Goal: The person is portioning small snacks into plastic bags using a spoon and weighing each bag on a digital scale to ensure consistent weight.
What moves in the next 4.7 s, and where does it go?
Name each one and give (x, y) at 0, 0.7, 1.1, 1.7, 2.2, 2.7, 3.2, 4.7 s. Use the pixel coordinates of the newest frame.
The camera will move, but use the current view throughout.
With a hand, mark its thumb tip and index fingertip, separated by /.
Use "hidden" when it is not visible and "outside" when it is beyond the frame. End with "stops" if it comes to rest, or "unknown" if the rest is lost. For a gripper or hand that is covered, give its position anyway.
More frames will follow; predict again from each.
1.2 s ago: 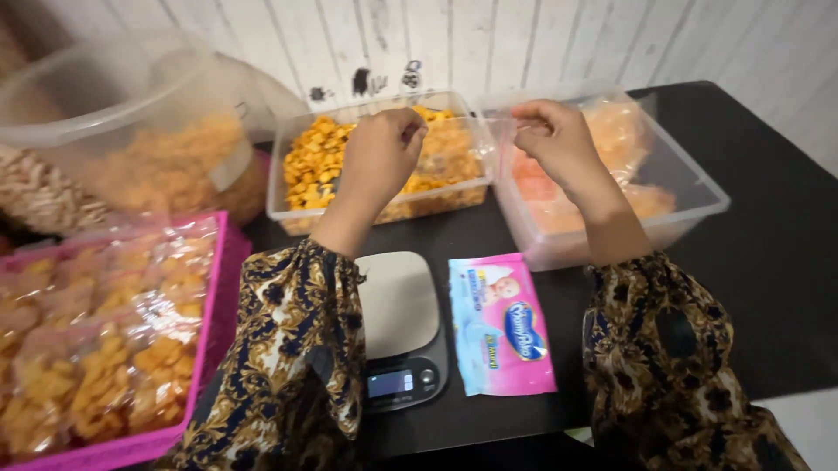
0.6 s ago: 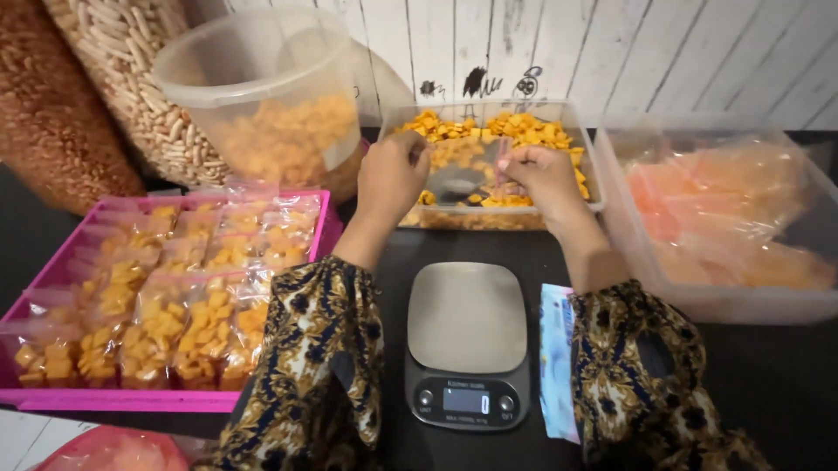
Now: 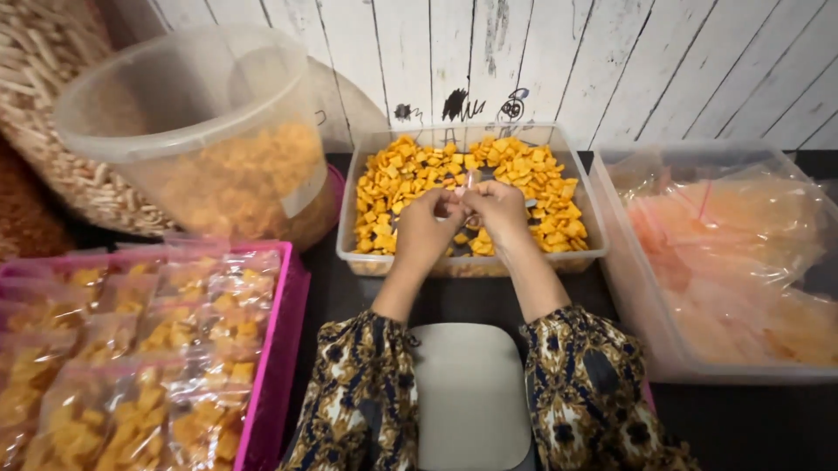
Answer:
small clear zip bag: (460, 201) (457, 195) (453, 211) (383, 182) (390, 187) (382, 187) (375, 182) (376, 191)
metal spoon: hidden hidden hidden (466, 217) (461, 218) (445, 209) (437, 226) (468, 168)
left hand: (460, 211)/(460, 203) (461, 221)/(437, 164) (473, 230)/(453, 170) (415, 191)/(370, 158) (422, 200)/(371, 158) (417, 195)/(365, 155) (413, 194)/(354, 152) (399, 193)/(364, 168)
right hand: (461, 196)/(464, 194) (479, 192)/(476, 179) (461, 201)/(454, 185) (502, 219)/(500, 217) (495, 226)/(501, 230) (474, 208)/(469, 203) (469, 206)/(470, 208) (516, 145)/(510, 148)

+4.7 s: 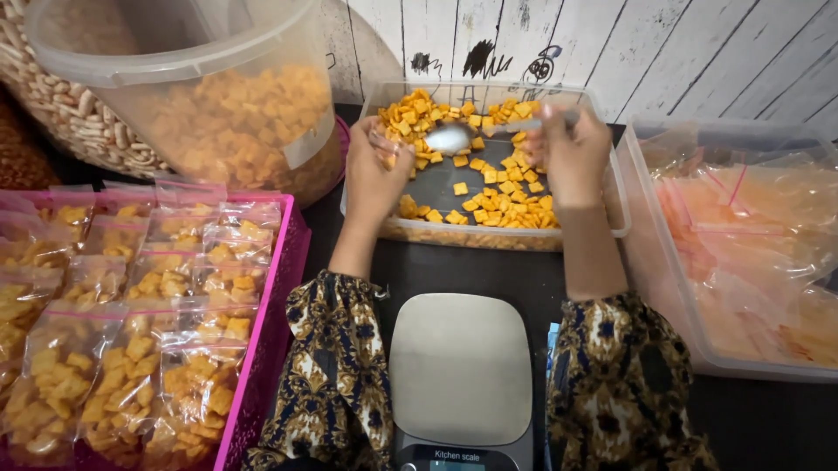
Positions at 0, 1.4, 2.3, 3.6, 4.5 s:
small clear zip bag: (388, 148) (415, 156) (375, 142) (388, 146) (387, 146)
metal spoon: (491, 130) (470, 137) (457, 189) (486, 177) (491, 195)
left hand: (413, 152)/(376, 120) (434, 181)/(410, 129) (403, 147)/(369, 119) (424, 155)/(384, 124) (418, 150)/(383, 124)
right hand: (548, 108)/(540, 111) (513, 110)/(504, 122) (488, 160)/(483, 167) (531, 135)/(523, 149) (517, 156)/(511, 173)

